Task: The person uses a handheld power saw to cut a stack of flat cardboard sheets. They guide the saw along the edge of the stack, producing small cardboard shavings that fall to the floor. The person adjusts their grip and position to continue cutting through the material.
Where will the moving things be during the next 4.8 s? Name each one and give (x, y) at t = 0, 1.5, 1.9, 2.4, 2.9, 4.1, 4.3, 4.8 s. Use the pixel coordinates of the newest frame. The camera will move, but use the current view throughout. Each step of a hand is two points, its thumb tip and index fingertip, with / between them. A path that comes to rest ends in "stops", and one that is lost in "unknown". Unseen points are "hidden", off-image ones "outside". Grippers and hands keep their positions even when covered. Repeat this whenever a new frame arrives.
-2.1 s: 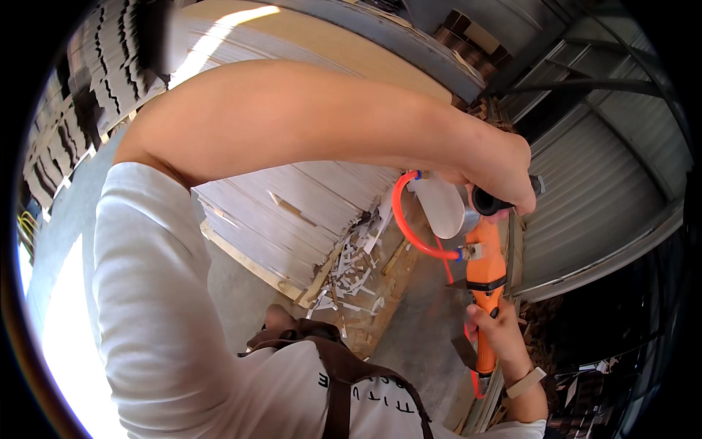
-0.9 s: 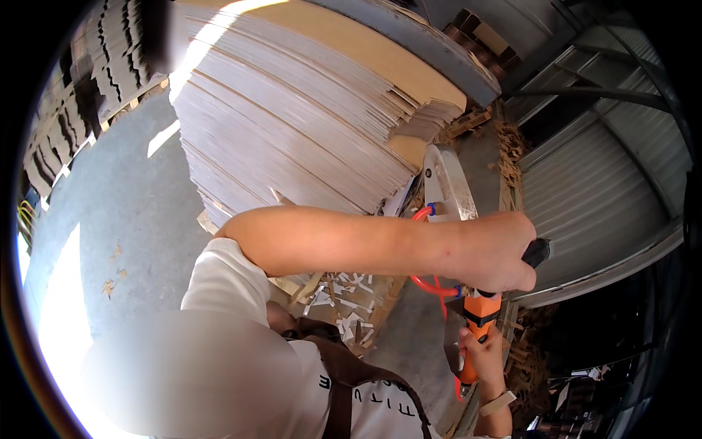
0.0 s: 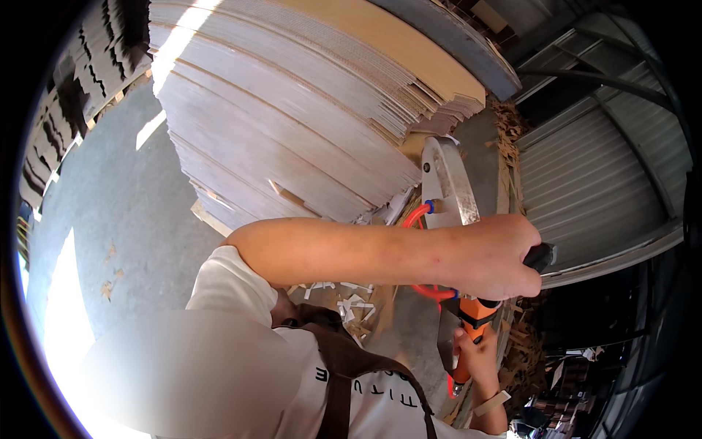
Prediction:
orange pneumatic cardboard saw: (461, 244) (453, 251) (449, 247) (442, 259) (432, 262) (415, 271) (428, 266) (428, 264)
left hand: (521, 286)/(511, 281) (512, 290)/(510, 276) (500, 288)/(500, 275) (492, 298)/(490, 287) (483, 306)/(492, 282) (466, 298)/(474, 279) (472, 302)/(481, 278) (470, 296)/(479, 279)
right hand: (456, 331)/(461, 331) (440, 327)/(444, 327) (432, 331)/(436, 334) (423, 342)/(428, 343) (419, 341)/(422, 343) (411, 341)/(416, 342) stops

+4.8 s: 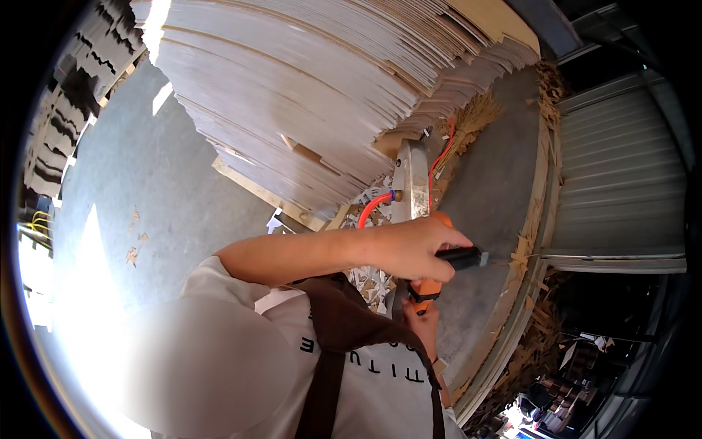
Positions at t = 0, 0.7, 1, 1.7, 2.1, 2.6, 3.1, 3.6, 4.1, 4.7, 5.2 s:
orange pneumatic cardboard saw: (419, 225) (399, 232) (401, 228) (405, 233) (406, 230) (395, 223) (406, 225) (396, 231) (427, 246) (410, 198) (413, 164)
left hand: (445, 274)/(467, 254) (431, 270)/(453, 250) (427, 269)/(446, 243) (424, 278)/(446, 254) (425, 275)/(444, 248) (419, 267)/(437, 241) (428, 263)/(447, 242) (414, 274)/(434, 249) (442, 324)/(469, 284) (275, 327)/(387, 326) (210, 310)/(307, 294)
right hand: (403, 301)/(406, 305) (394, 303)/(399, 306) (393, 299)/(396, 301) (394, 301)/(396, 306) (392, 300)/(394, 304) (386, 296)/(390, 298) (389, 294)/(394, 298) (382, 295)/(384, 301) (400, 305)/(400, 307) (335, 277)/(347, 274) (332, 283)/(357, 277)

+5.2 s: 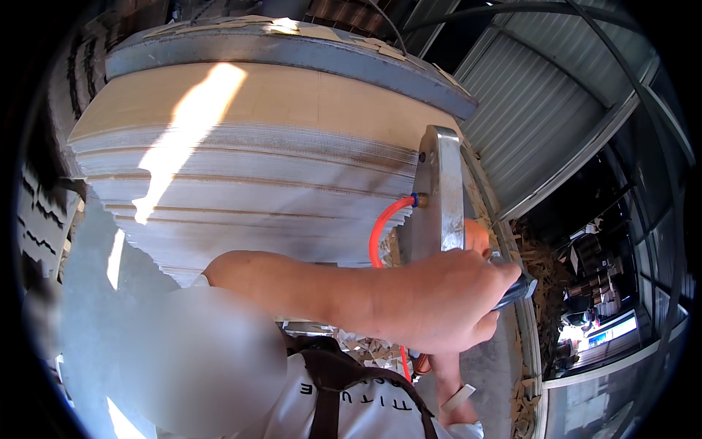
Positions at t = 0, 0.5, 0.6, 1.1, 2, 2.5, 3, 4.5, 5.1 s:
orange pneumatic cardboard saw: (448, 241) (441, 235) (434, 241) (436, 240) (418, 248) (397, 253) (384, 264) (363, 281) (359, 283)
left hand: (480, 315)/(495, 288) (482, 305)/(492, 279) (479, 307)/(490, 281) (477, 307)/(491, 282) (459, 318)/(472, 284) (439, 317)/(456, 276) (416, 323)/(433, 285) (395, 329)/(408, 298) (388, 330)/(403, 299)
right hand: (425, 324)/(430, 313) (422, 333)/(423, 330) (421, 333)/(422, 335) (418, 336)/(420, 334) (405, 331)/(407, 339) (385, 335)/(388, 339) (377, 340)/(381, 337) (364, 349)/(370, 337) (365, 350)/(371, 339)

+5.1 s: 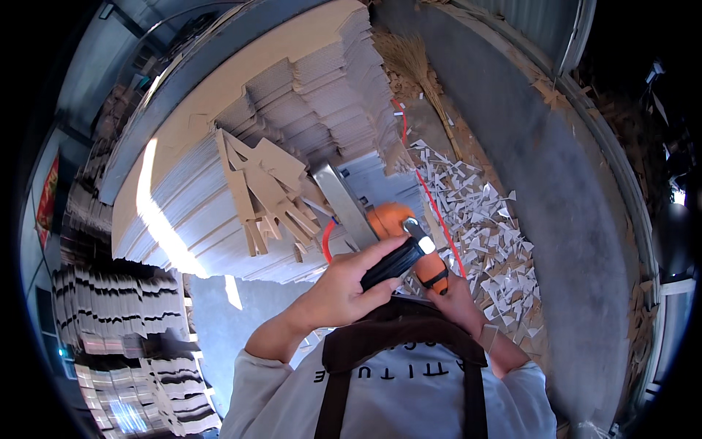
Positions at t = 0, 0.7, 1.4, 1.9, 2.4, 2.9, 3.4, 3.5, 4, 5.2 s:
orange pneumatic cardboard saw: (376, 226) (381, 236) (379, 228) (381, 230) (381, 237) (387, 243) (402, 255) (413, 247) (353, 230) (291, 221)
left hand: (393, 283)/(403, 238) (399, 283)/(405, 242) (391, 279)/(397, 240) (392, 277)/(398, 240) (395, 279)/(398, 244) (399, 280)/(405, 246) (422, 293)/(425, 258) (433, 300)/(443, 257) (297, 377)/(299, 343) (223, 345)/(227, 310)
right hand: (426, 292)/(435, 277) (428, 296)/(438, 283) (424, 287)/(435, 273) (426, 287)/(436, 272) (427, 290)/(437, 275) (429, 295)/(438, 280) (440, 308)/(448, 296) (449, 305)/(456, 294) (390, 302)/(398, 287) (357, 317)/(368, 308)

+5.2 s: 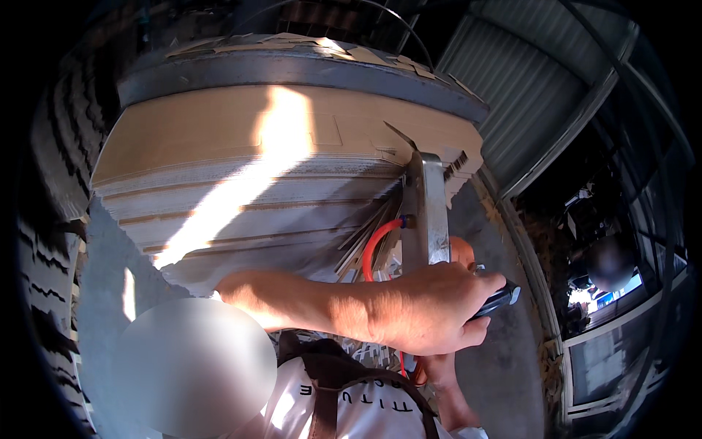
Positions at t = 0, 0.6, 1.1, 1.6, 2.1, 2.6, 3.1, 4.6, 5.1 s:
orange pneumatic cardboard saw: (437, 252) (409, 244) (410, 244) (450, 252) (485, 248) (469, 258) (454, 266) (439, 266) (420, 249)
left hand: (476, 324)/(485, 292) (436, 336)/(430, 315) (433, 331)/(424, 314) (488, 318)/(475, 308) (522, 286)/(507, 283) (527, 269)/(509, 267) (519, 260)/(493, 270) (492, 282)/(505, 246) (486, 311)/(476, 294)
right hand: (417, 340)/(418, 334) (405, 336)/(409, 323) (399, 333)/(406, 319) (445, 348)/(447, 342) (489, 341)/(486, 341) (476, 344)/(474, 346) (466, 345)/(465, 351) (445, 341)/(447, 342) (431, 338)/(434, 336)

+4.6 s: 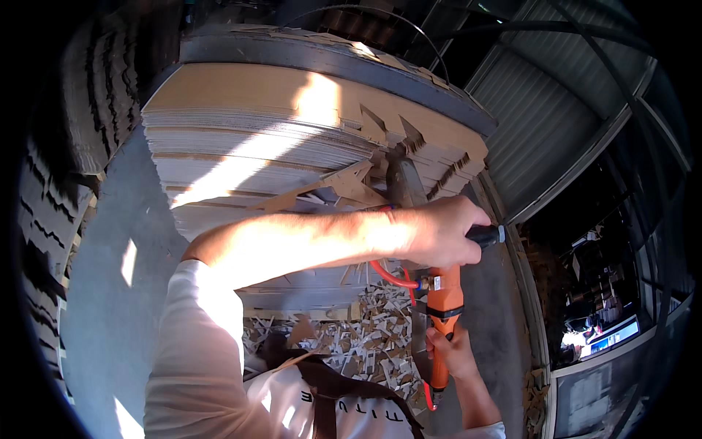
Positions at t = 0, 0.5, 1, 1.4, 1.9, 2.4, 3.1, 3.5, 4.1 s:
orange pneumatic cardboard saw: (430, 247) (414, 223) (415, 224) (407, 224) (396, 231) (386, 233) (390, 249) (403, 253) (396, 258)
left hand: (473, 252)/(488, 228) (459, 252)/(451, 239) (450, 260)/(444, 242) (439, 266)/(437, 248) (434, 276)/(418, 267) (416, 275)/(434, 257) (413, 298)/(437, 278) (434, 285)/(454, 273) (423, 281)/(441, 267)
right hand: (429, 329)/(431, 332) (416, 319)/(420, 320) (409, 326)/(413, 327) (400, 327)/(403, 327) (387, 329)/(391, 332) (377, 328)/(380, 328) (378, 332)/(382, 336) (389, 331)/(389, 336) (379, 334)/(382, 337)

